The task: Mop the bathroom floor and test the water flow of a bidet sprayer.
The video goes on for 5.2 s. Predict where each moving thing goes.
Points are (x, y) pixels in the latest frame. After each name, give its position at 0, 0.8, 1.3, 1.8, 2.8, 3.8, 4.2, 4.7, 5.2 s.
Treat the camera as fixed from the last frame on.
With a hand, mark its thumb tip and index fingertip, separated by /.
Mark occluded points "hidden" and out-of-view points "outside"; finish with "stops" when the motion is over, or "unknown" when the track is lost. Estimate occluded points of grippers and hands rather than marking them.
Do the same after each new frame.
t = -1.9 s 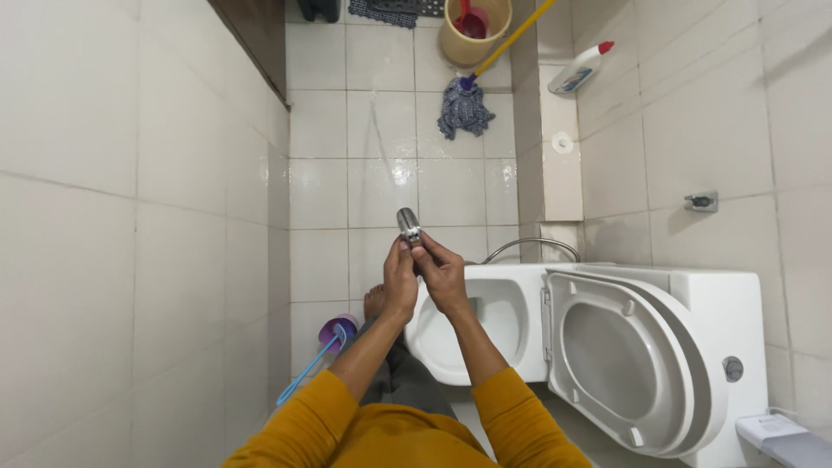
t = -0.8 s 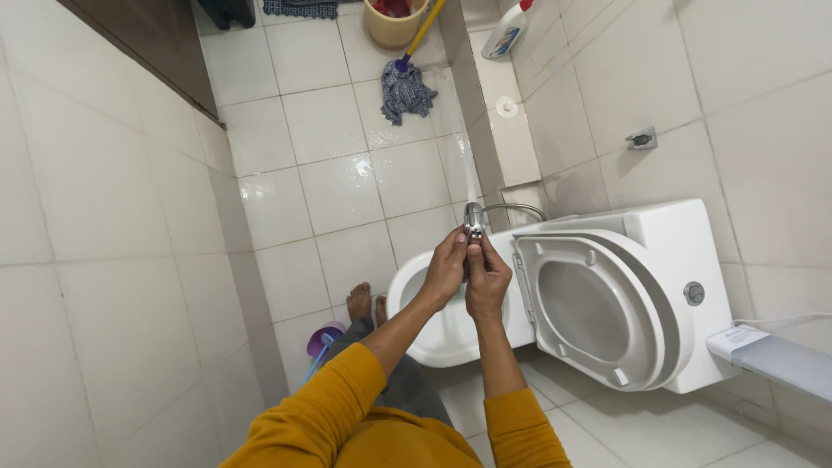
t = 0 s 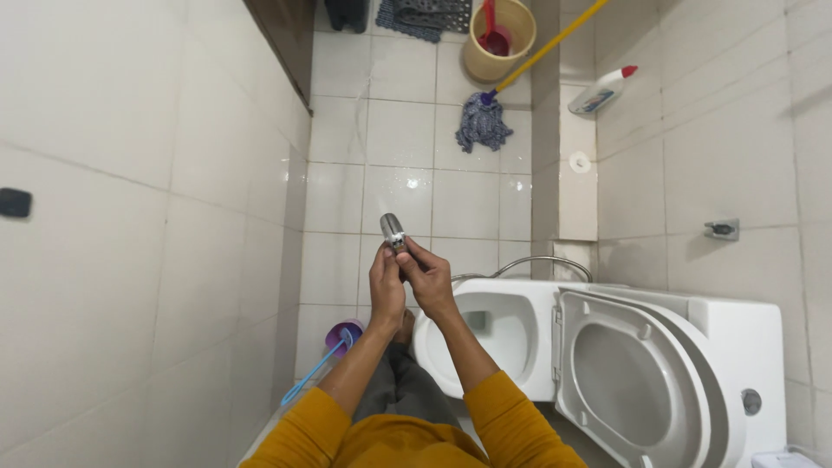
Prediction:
chrome bidet sprayer: (394, 237) (418, 244) (537, 279) (493, 263) (471, 274) (529, 264) (605, 298) (592, 253) (585, 165)
left hand: (389, 250)/(405, 244) (409, 255)/(424, 250) (523, 282)/(535, 289) (481, 269)/(493, 268) (458, 283)/(471, 281) (512, 267)/(522, 265) (590, 296)/(600, 299) (577, 256)/(584, 254) (573, 164)/(581, 168)
right hand: (401, 256)/(401, 237) (421, 260)/(421, 246) (534, 294)/(534, 283) (491, 279)/(495, 266) (471, 291)/(474, 279) (521, 283)/(527, 271) (596, 314)/(600, 301) (586, 270)/(591, 257) (578, 178)/(585, 173)

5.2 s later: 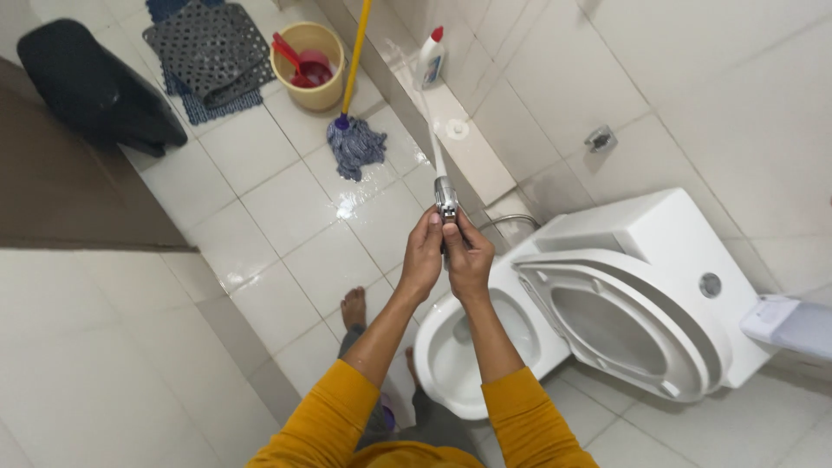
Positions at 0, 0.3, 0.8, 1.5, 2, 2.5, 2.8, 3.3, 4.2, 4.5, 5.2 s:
chrome bidet sprayer: (447, 204) (415, 146) (408, 119) (376, 120) (414, 163) (452, 205) (445, 197) (393, 163) (493, 230) (467, 200) (498, 314)
left hand: (436, 213)/(447, 203) (401, 155)/(416, 148) (399, 128)/(403, 112) (369, 128)/(370, 115) (404, 166)/(412, 159) (443, 201)/(454, 203) (435, 196)/(445, 197) (387, 170)/(390, 162) (478, 228)/(484, 229) (456, 209)/(459, 203) (481, 303)/(490, 303)
right hand: (448, 226)/(453, 207) (413, 167)/(422, 151) (402, 131)/(402, 127) (374, 131)/(374, 123) (406, 170)/(410, 164) (441, 202)/(451, 202) (434, 196)/(442, 195) (390, 170)/(393, 163) (486, 227)/(485, 227) (465, 202)/(466, 200) (495, 308)/(496, 310)

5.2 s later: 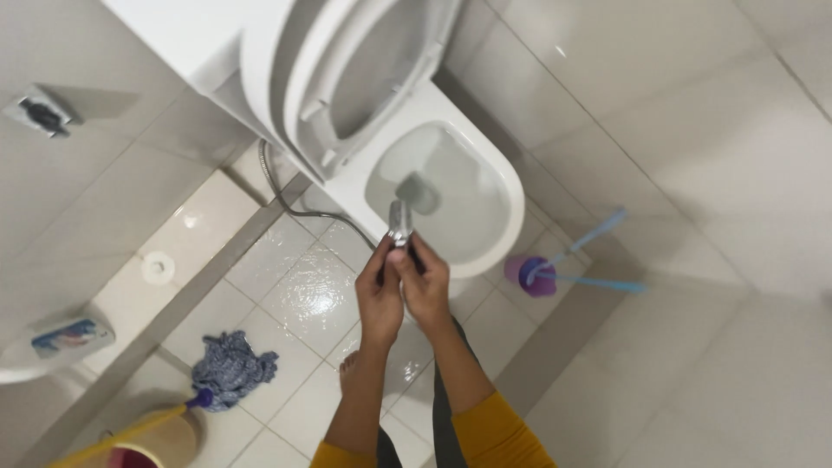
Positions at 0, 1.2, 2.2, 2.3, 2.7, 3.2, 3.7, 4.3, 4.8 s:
chrome bidet sprayer: (400, 230) (389, 402) (473, 424) (449, 423) (369, 381) (443, 270) (557, 246) (457, 267) (509, 188)
left hand: (390, 255)/(388, 234) (382, 438)/(380, 402) (455, 455)/(463, 422) (434, 454)/(440, 421) (359, 414)/(362, 379) (438, 304)/(432, 273) (562, 277)/(546, 253) (473, 296)/(456, 274) (512, 220)/(500, 199)
right hand: (394, 252)/(395, 233) (384, 439)/(393, 396) (464, 450)/(469, 415) (442, 451)/(449, 416) (363, 415)/(371, 376) (444, 297)/(443, 270) (572, 269)/(554, 253) (477, 289)/(459, 267) (521, 211)/(504, 195)

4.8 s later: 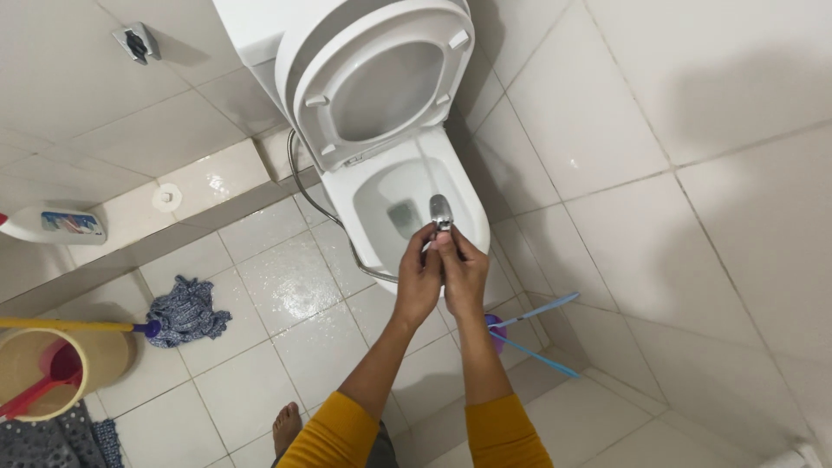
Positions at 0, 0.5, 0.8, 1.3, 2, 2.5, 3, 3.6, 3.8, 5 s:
chrome bidet sprayer: (442, 218) (444, 268) (382, 271) (391, 249) (390, 245) (443, 218) (424, 235) (407, 243) (392, 228) (423, 317)
white toilet lid: (372, 68) (372, 68) (372, 68) (372, 68) (372, 68) (372, 68) (372, 68) (374, 56) (371, 66) (410, 213)
left hand: (436, 244)/(436, 227) (440, 293)/(441, 277) (382, 297)/(383, 281) (388, 278)/(389, 260) (388, 273)/(390, 254) (431, 246)/(432, 222) (411, 258)/(410, 238) (338, 87)/(313, 54) (332, 102)/(324, 86) (399, 295)/(420, 281)
right hand: (441, 236)/(439, 224) (447, 286)/(444, 273) (384, 289)/(383, 275) (392, 271)/(392, 255) (400, 260)/(397, 245) (448, 243)/(442, 223) (430, 256)/(422, 241) (410, 258)/(401, 246) (395, 237)/(391, 223) (426, 329)/(419, 320)

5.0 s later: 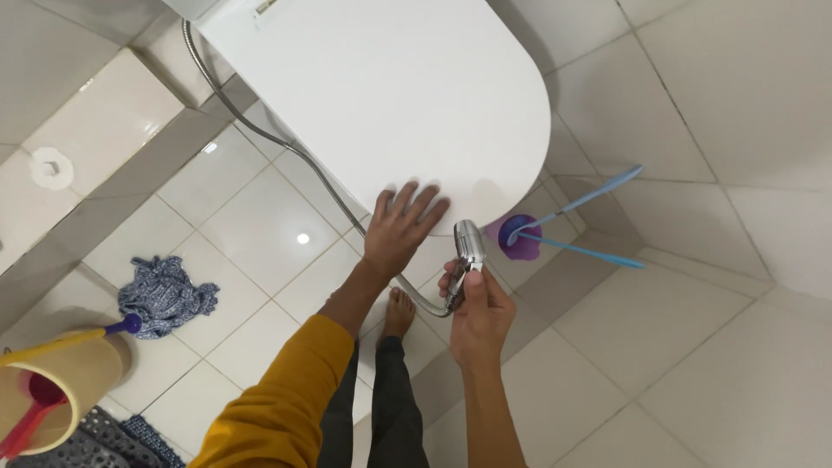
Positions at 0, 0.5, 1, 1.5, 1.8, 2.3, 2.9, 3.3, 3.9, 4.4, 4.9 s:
chrome bidet sprayer: (468, 255) (482, 264) (426, 257) (295, 231) (256, 246) (423, 342) (283, 373) (326, 381) (339, 421) (190, 398) (179, 382)
left hand: (418, 222)/(444, 197) (409, 223)/(443, 197) (400, 208)/(406, 193) (229, 202)/(249, 182) (229, 237)/(256, 222) (383, 355)/(401, 335) (270, 404)/(279, 374) (294, 417)/(305, 383) (310, 458)/(321, 426) (178, 437)/(184, 397) (158, 440)/(160, 393)
right hand: (477, 273)/(460, 259) (488, 282)/(472, 269) (435, 280)/(432, 248) (281, 273)/(298, 223) (233, 297)/(266, 246) (409, 370)/(434, 335) (282, 411)/(301, 361) (308, 417)/(341, 367) (334, 452)/(358, 410) (170, 451)/(211, 388) (163, 440)/(225, 358)

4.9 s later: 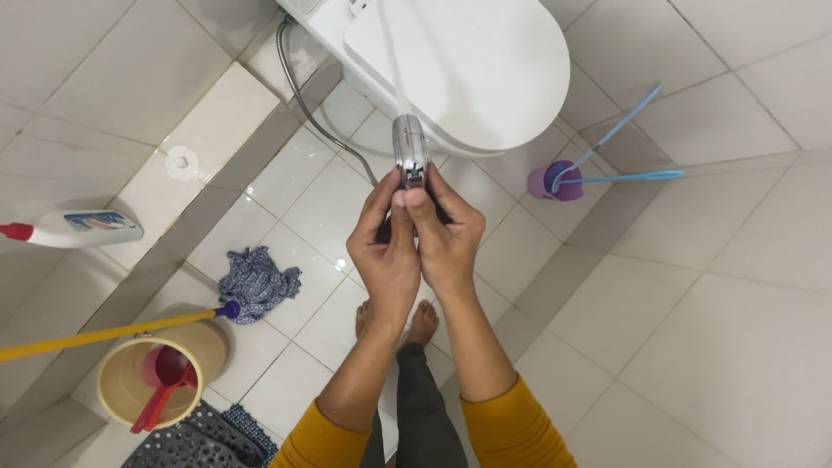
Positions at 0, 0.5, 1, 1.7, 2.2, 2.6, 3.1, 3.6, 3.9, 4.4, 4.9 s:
chrome bidet sprayer: (411, 160) (485, 101) (595, 121) (715, 261) (687, 333) (604, 375) (445, 338) (327, 330) (404, 372) outside (399, 428)
left hand: (403, 198)/(397, 172) (472, 141)/(467, 112) (571, 156)/(571, 125) (680, 270)/(691, 254) (656, 338)/(669, 326) (579, 380)/(588, 368) (433, 365)/(435, 341) (318, 358)/(317, 333) (382, 395)/(387, 372) outside (377, 452)/(385, 430)
right hand: (410, 193)/(425, 163) (486, 131)/(495, 107) (586, 154)/(593, 126) (701, 276)/(685, 257) (683, 348)/(662, 328) (595, 389)/(588, 370) (441, 358)/(456, 338) (319, 358)/(337, 326) (385, 393)/(407, 374) outside (387, 450)/(405, 431)

